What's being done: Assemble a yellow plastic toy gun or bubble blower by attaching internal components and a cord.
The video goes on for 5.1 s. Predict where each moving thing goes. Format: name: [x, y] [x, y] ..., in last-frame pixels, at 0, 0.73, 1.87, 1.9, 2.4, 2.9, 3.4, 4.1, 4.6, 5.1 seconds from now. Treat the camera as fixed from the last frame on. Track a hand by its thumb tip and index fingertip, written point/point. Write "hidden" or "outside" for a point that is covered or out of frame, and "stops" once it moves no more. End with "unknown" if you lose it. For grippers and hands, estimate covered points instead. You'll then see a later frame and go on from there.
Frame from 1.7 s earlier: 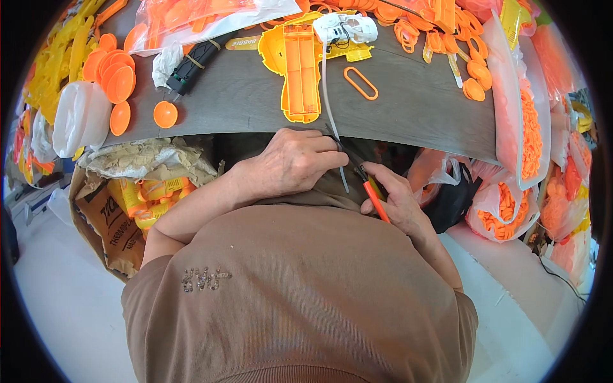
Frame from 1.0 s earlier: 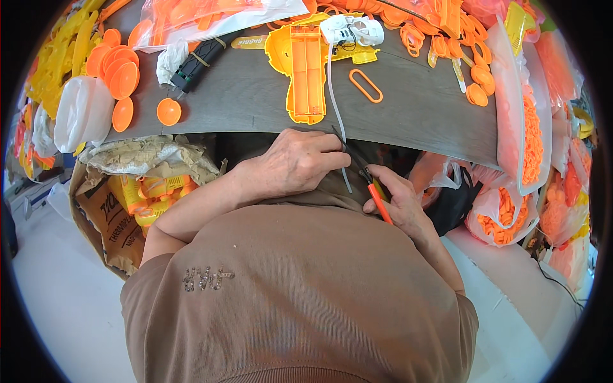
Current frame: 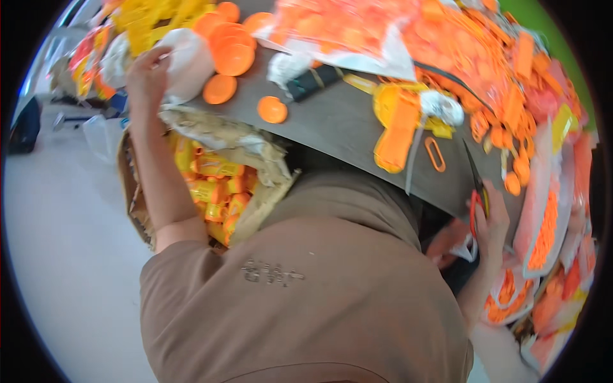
scissors with red and yellow handles: [478, 188] [505, 172] stops
yellow toy gun body with orange and white internals: [404, 117] [398, 107] [416, 105] [416, 104] [409, 98] [407, 98] [407, 98] [411, 113] [401, 104] [404, 114]
thin translucent tube: [413, 158] [383, 190] [426, 156] [430, 156] [436, 145] [431, 136] [422, 132] [408, 125] [429, 138] [446, 150]
translucent round plastic cap: hidden hidden hidden hidden [453, 144] [449, 132] [437, 136] [433, 133] [421, 158] [429, 133]
left hand: [166, 58]/[167, 51] [402, 186]/[419, 182] [441, 153]/[447, 148] [445, 152]/[450, 148] [451, 138]/[452, 132] [446, 128]/[448, 124] [438, 129]/[443, 127] [439, 137]/[451, 119] [431, 161]/[448, 142] [433, 136]/[452, 119]
right hand: [480, 205]/[486, 182] [398, 197]/[406, 189] [555, 179]/[554, 181] [558, 179]/[556, 178] [481, 148]/[465, 118] [468, 135]/[458, 110] [445, 143]/[458, 119] [442, 141]/[463, 123] [443, 158]/[445, 154] [492, 160]/[488, 151]

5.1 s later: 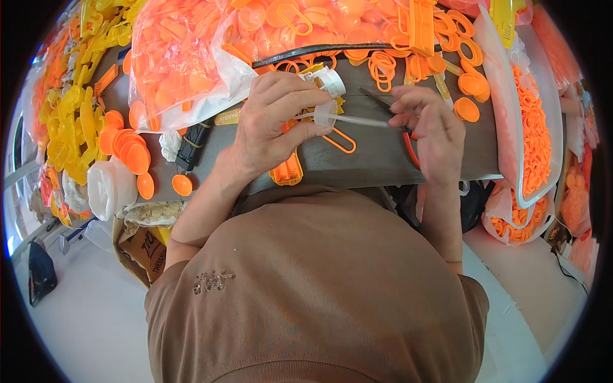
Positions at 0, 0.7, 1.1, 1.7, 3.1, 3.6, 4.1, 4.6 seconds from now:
yellow toy gun body with orange and white internals: [287, 115] [286, 115] [286, 114] [282, 120] [281, 128] [282, 118] [288, 110] [286, 112]
thin translucent tube: [356, 121] [343, 139] [341, 132] [342, 128] hidden [355, 116] stops
translucent round plastic cap: [325, 116] [326, 118] [324, 111] [325, 104] [338, 102] stops
orange oval plastic loop: [339, 140] [339, 140] [339, 140] [339, 140] [339, 140] [376, 108] [383, 115] [383, 115]
left hand: [319, 128]/[325, 99] [324, 133]/[328, 108] [321, 122]/[332, 104] [323, 109]/[332, 95] [288, 149]/[276, 104] [283, 137]/[274, 99] [283, 131]/[268, 92] [282, 132]/[265, 94]
right hand: [411, 109]/[400, 102] [341, 123]/[337, 124] [349, 119]/[347, 97] [352, 117]/[343, 97] [335, 118]/[351, 87] [384, 125]/[389, 120] [538, 134]/[540, 135] [550, 133]/[549, 135]

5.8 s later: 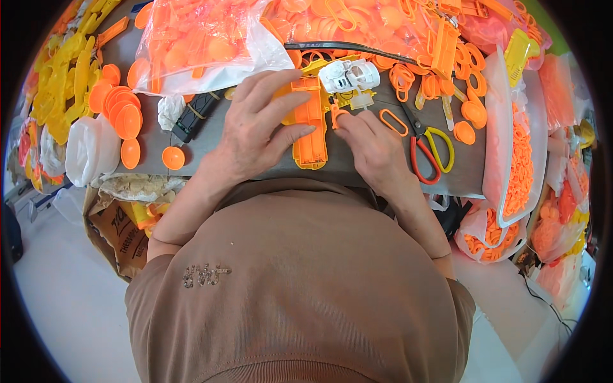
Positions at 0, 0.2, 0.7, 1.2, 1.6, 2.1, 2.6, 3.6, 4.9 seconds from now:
yellow toy gun body with orange and white internals: [308, 103] [309, 106] [310, 105] [314, 100] [312, 104] [306, 101] [304, 104] [289, 108] [313, 108]
small orange ring trigger: [338, 116] [332, 117] [330, 122] [333, 119] [335, 117] [329, 114] [329, 116] [314, 125] [334, 123]
black battery pack with rubber bands: [195, 115] [195, 115] [195, 115] [195, 115] [204, 105] [195, 75] [276, 26] [275, 62] [263, 68]
left hand: [306, 127]/[303, 99] [306, 134]/[314, 101] [299, 129]/[325, 108] [307, 130]/[329, 108] [212, 117]/[195, 96] [183, 108]/[185, 69] [296, 50]/[295, 33] [285, 85]/[268, 57] [271, 114]/[262, 70]
right hand: [341, 139]/[341, 126] [338, 135]/[338, 125] [338, 133]/[339, 126] [340, 132]/[343, 126] [339, 152]/[338, 125] [307, 175]/[306, 133] [307, 172]/[306, 141] [299, 175]/[302, 144] [307, 172]/[311, 142]

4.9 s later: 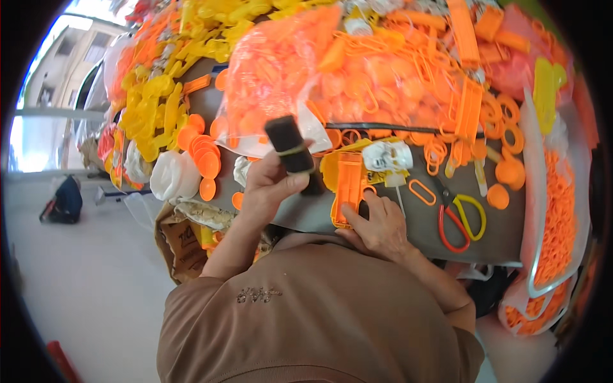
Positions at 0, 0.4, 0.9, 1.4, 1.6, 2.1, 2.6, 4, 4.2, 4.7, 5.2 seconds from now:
yellow toy gun body with orange and white internals: [351, 176] [351, 165] [346, 167] [346, 167] [346, 167] [346, 167] [348, 180] [351, 187] [356, 196] [355, 202] [353, 205]
thin translucent tube: [398, 197] [398, 197] [398, 197] [398, 197] [398, 197] [398, 197] [398, 197] [392, 209] hidden hidden hidden
small orange ring trigger: [368, 191] [366, 183] [366, 187] [366, 187] [366, 187] [366, 187] [366, 187] [368, 197] [365, 211] hidden hidden
black battery pack with rubber bands: [292, 151] [304, 186] [273, 184] stops
yellow vented toy gun cover shell: hidden hidden [213, 48] [199, 27] [209, 33] [337, 208] [369, 158] [370, 167] [368, 180] [327, 204] [327, 208]
left hand: [306, 182]/[304, 146] [293, 199]/[293, 184] [216, 73]/[212, 69] [201, 42]/[193, 39] [185, 68]/[186, 46] [322, 231]/[328, 181] [355, 179]/[354, 136] [360, 196]/[355, 135] [354, 217]/[361, 142] [334, 236]/[338, 174] [336, 237]/[336, 176]
right hand: [343, 231]/[346, 206] [342, 222]/[344, 198] [408, 190]/[409, 175] [404, 187]/[400, 176] [386, 190]/[396, 153] [360, 220]/[358, 196] [419, 182]/[424, 164] [395, 185]/[417, 155] [389, 209]/[425, 162] [377, 238]/[395, 175] [382, 213]/[378, 174]

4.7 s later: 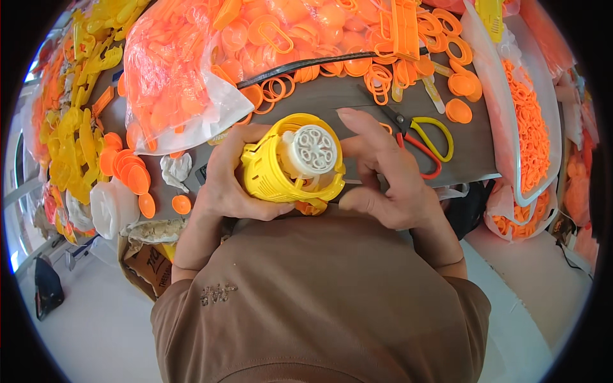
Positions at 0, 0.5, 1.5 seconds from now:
yellow toy gun body with orange and white internals: [303, 161] [301, 166] [302, 174]
right hand: [342, 194]/[341, 116] [338, 163]/[319, 120] [318, 262]/[312, 105]

